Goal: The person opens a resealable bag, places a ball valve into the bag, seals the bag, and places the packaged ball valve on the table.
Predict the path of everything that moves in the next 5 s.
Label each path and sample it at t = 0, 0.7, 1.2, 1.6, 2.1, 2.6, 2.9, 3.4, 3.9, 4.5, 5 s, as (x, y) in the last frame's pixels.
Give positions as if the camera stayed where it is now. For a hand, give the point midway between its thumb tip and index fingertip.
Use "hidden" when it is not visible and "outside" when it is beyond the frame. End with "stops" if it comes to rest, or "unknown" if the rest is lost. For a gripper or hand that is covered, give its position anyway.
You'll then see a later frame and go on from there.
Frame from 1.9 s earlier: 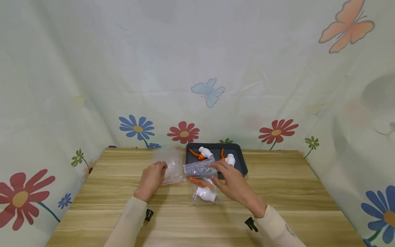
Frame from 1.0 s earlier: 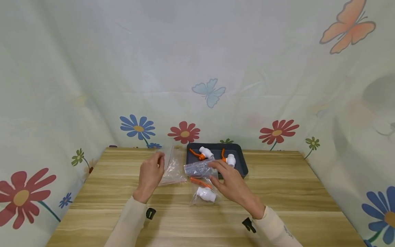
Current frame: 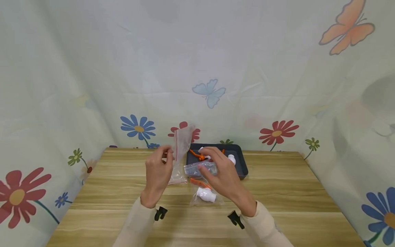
clear resealable plastic bag: (183, 145) (193, 145) (188, 144) (185, 151) (198, 151) (201, 154) (199, 157) (198, 168) (195, 169) stops
left hand: (176, 149) (192, 151) (203, 156) (201, 159) (193, 159) (188, 159) (189, 158) (191, 160) (189, 162) stops
right hand: (201, 158) (197, 154) (205, 154) (209, 158) (220, 160) (224, 160) (218, 160) (212, 165) (223, 156) (226, 145) (224, 152)

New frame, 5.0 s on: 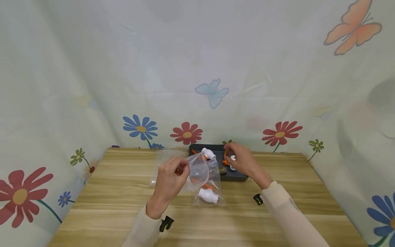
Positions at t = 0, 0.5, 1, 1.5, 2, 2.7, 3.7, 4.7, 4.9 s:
brass ball valve: (223, 171) (223, 171) hidden hidden hidden hidden (224, 169) (233, 169) (234, 170)
right hand: (226, 153) (225, 157) (221, 160) (218, 163) (219, 164) (221, 165) (222, 162) (231, 157) (233, 158)

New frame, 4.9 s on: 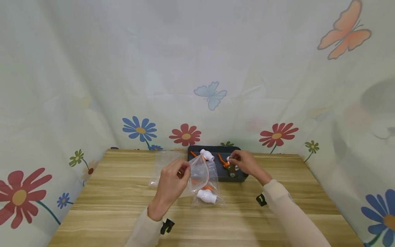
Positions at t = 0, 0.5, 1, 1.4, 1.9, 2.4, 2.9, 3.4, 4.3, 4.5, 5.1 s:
clear resealable plastic bag: (197, 174) (198, 175) (198, 175) (199, 174) (199, 172) (201, 174) (202, 176) (204, 178) (205, 183) (205, 184) (203, 187)
brass ball valve: (232, 170) (228, 164) (225, 154) (224, 150) (218, 153) (209, 161) (207, 163) (205, 167) (206, 178) (206, 183) (203, 189)
left hand: (193, 166) (194, 167) (194, 167) (194, 166) (193, 165) (196, 164) (198, 163) (201, 165) (206, 167) stops
right hand: (231, 159) (231, 156) (231, 149) (232, 149) (229, 157) (219, 165) (214, 166) (210, 167) (207, 172) (207, 174) (206, 175)

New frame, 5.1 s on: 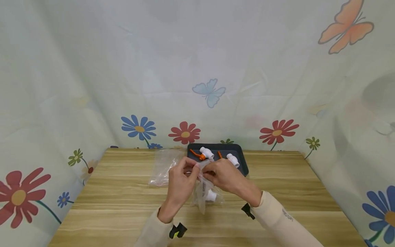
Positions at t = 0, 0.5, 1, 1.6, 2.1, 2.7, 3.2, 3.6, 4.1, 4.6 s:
brass ball valve: (201, 188) (198, 194) (196, 188) (195, 186) (195, 188) (201, 190) (206, 189) (206, 191) (206, 195) (204, 195)
left hand: (202, 163) (197, 161) (192, 159) (191, 158) (194, 160) (189, 158) (196, 159) (208, 162) (209, 166) (209, 168)
right hand: (205, 174) (208, 167) (214, 167) (208, 172) (207, 171) (211, 164) (214, 163) (213, 164) (211, 167) (212, 169)

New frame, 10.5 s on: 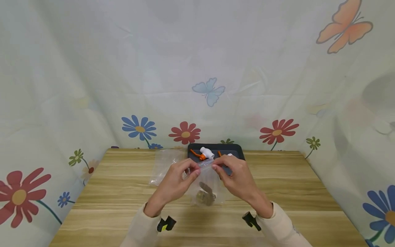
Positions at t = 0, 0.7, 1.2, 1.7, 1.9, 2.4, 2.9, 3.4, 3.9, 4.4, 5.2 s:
brass ball valve: (206, 196) (206, 196) (210, 195) (211, 196) (210, 194) (206, 195) (215, 193) (210, 191) (214, 193) stops
left hand: (203, 171) (201, 170) (199, 172) (196, 173) (195, 172) (194, 169) (190, 174) (186, 174) (190, 173) (192, 171) (196, 172)
right hand: (215, 166) (217, 165) (218, 165) (219, 163) (220, 163) (219, 162) (223, 160) stops

